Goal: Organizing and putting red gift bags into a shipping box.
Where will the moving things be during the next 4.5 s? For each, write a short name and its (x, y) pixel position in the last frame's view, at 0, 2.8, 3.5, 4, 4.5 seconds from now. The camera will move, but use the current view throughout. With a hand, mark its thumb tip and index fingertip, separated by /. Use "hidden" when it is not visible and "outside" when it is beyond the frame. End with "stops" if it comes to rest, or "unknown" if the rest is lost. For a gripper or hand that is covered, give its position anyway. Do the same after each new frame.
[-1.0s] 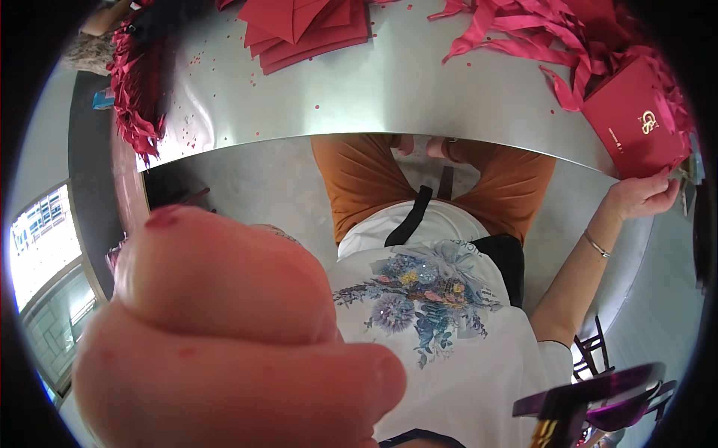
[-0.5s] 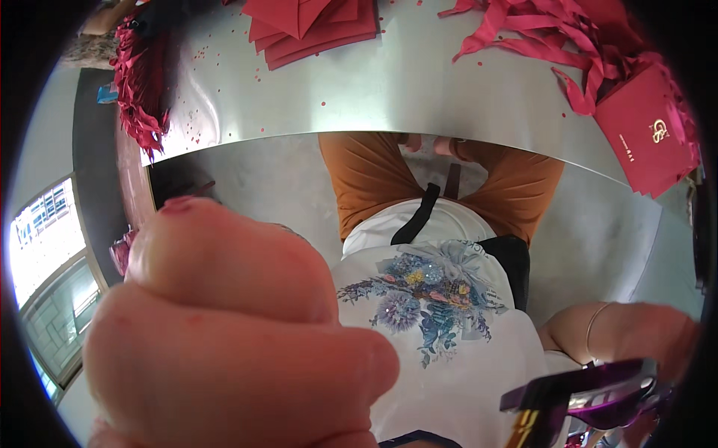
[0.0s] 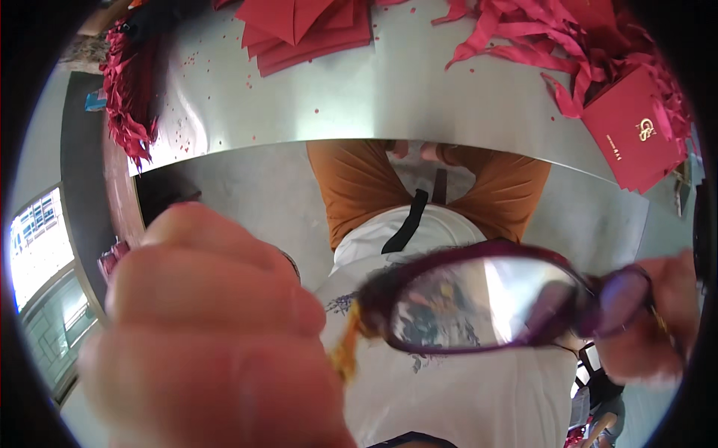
purple-framed glasses: (522, 300) outside stops
thick stack of red gift bags: (636, 130) (636, 130) (636, 130) (636, 130) (613, 118)
left hand: (184, 433)/(163, 320) (251, 80)/(239, 67) (260, 85)/(242, 70) (287, 92)/(273, 70) (602, 98)/(599, 60)

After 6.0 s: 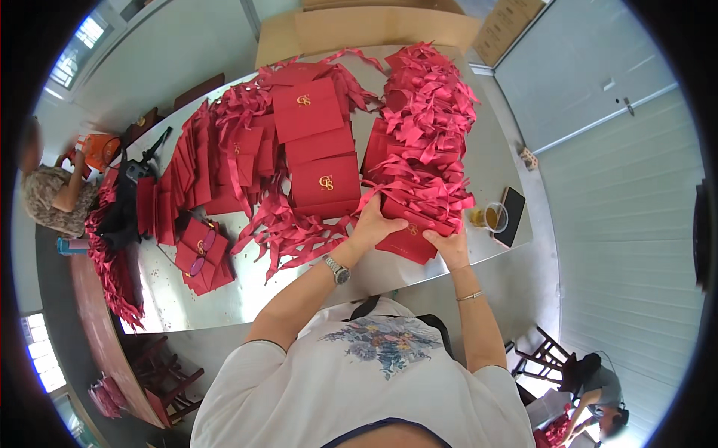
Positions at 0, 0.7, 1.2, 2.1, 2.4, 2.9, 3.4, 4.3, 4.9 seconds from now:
thick stack of red gift bags: (413, 227) (395, 253) (392, 252) (406, 272) (398, 263) (397, 254) (389, 250) (383, 300) (383, 378)
red gift bag with ribbon handles: hidden (417, 204) (417, 204) (417, 224) (411, 221) hidden hidden hidden hidden
left hand: (406, 223)/(390, 190) (379, 275)/(388, 254) (376, 268)/(379, 251) (388, 288)/(396, 267) (383, 287)/(382, 268) (380, 263)/(375, 243) (387, 277)/(395, 252) (366, 312)/(383, 289) (361, 388)/(364, 360)
right hand: (422, 233)/(447, 199) (412, 278)/(416, 246) (443, 274)/(443, 249) (449, 219)/(468, 203) (441, 239)/(437, 225) (458, 259)/(441, 217) (406, 275)/(418, 232) (446, 332)/(432, 299) (425, 394)/(419, 386)

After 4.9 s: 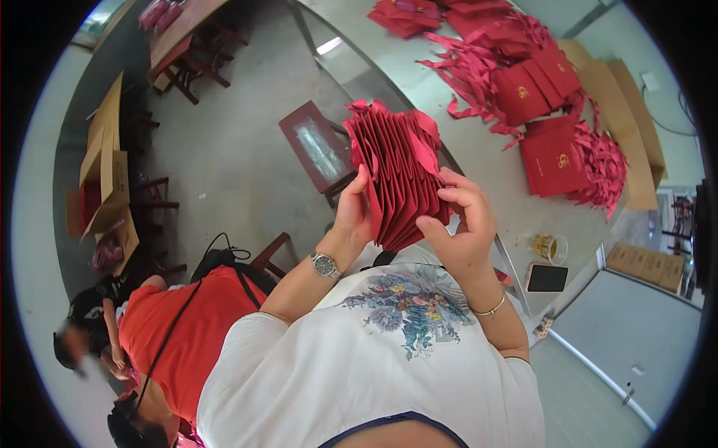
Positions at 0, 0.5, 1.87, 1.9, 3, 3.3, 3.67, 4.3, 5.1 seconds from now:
thick stack of red gift bags: (398, 174) (275, 164) (369, 165) (372, 162) (399, 133) (385, 138) (359, 156) (320, 174) (277, 155)
red gift bag with ribbon handles: (556, 162) (556, 162) (547, 166) (547, 166) (429, 150) (413, 157) (387, 168) hidden hidden
left hand: (361, 163)/(395, 159) (261, 162)/(292, 147) (338, 152)/(354, 147) (341, 151)/(357, 146) (394, 148)/(392, 137) (380, 149)/(374, 138) (334, 160)/(345, 146) (296, 176)/(314, 162) (251, 139)/(286, 123)
right hand: (422, 214)/(442, 193) (299, 194)/(270, 181) (540, 181)/(543, 192) (540, 182)/(543, 193) (458, 166)/(455, 162) (439, 169)/(443, 140) (411, 164)/(406, 138) (304, 66)/(282, 89) (222, 96)/(223, 124)

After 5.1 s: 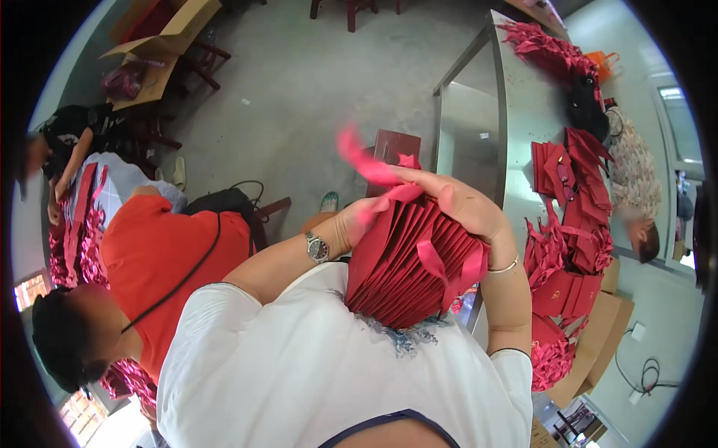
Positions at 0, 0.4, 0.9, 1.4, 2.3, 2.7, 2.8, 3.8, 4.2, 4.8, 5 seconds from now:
thick stack of red gift bags: (413, 252) (418, 230) (333, 40) (257, 8) outside outside outside outside outside outside outside
left hand: (390, 187)/(421, 192) (398, 183)/(416, 192) (310, 33)/(331, 34) (233, 15)/(251, 13) outside outside outside outside outside outside outside
right hand: (448, 190)/(396, 171) (453, 137)/(412, 136) (330, 29)/(356, 9) outside outside outside outside unknown

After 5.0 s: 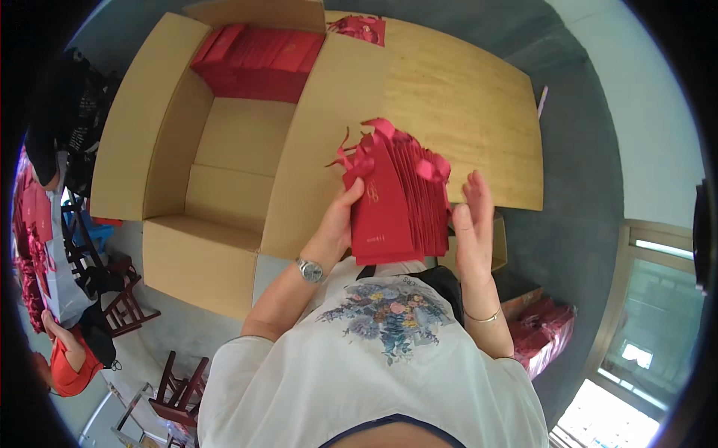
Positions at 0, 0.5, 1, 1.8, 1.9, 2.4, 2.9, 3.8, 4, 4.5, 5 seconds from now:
thick stack of red gift bags: (396, 196) (436, 204) (462, 153) (403, 42) (398, 43) (405, 44) (403, 41) (409, 32) stops
small stack of red gift bags: hidden (361, 58) (361, 58) (361, 58) (361, 58) (361, 58) (361, 58) (358, 64) (359, 69) (372, 64) (406, 82)
left hand: (361, 179)/(382, 176) (429, 188)/(416, 176) (433, 140)/(411, 139) (394, 130)/(354, 115) (390, 132)/(350, 116) (395, 131)/(355, 114) (395, 135)/(354, 120) (394, 133)/(365, 124) (397, 132)/(377, 130) (395, 130)/(368, 127) (400, 106)/(373, 75)
right hand: (455, 208)/(471, 179) (461, 207)/(466, 190) (480, 150)/(472, 148) (413, 40)/(415, 38) (409, 41)/(410, 40) (411, 42)/(398, 30) (411, 35)/(397, 25) (368, 66)/(363, 37) (370, 69)/(363, 44) (385, 67)/(385, 62) (420, 92)/(416, 68)

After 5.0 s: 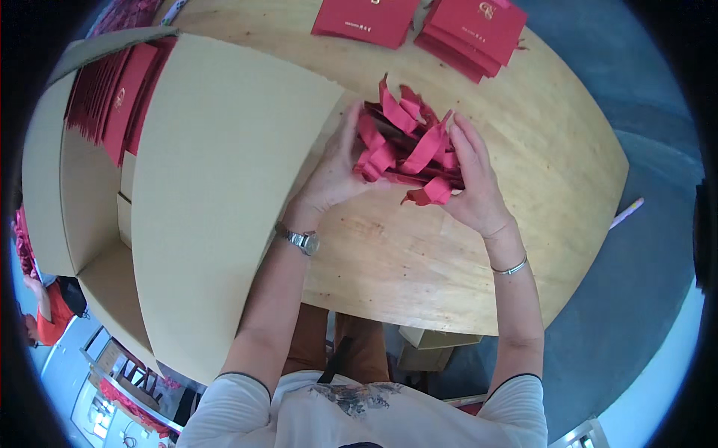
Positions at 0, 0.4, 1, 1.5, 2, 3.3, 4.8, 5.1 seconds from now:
small stack of red gift bags: (408, 148) (420, 158) (374, 44) (371, 14) (376, 14) outside outside outside
left hand: (386, 180)/(351, 100) (398, 163)/(400, 111) (354, 168)/(320, 136) (330, 126)/(285, 112) (350, 35)/(351, 39) (381, 95)/(379, 74) stops
right hand: (431, 179)/(444, 125) (435, 181)/(447, 130) (426, 29)/outside outside outside outside (508, 62)/(497, 66) (508, 49)/(503, 45)

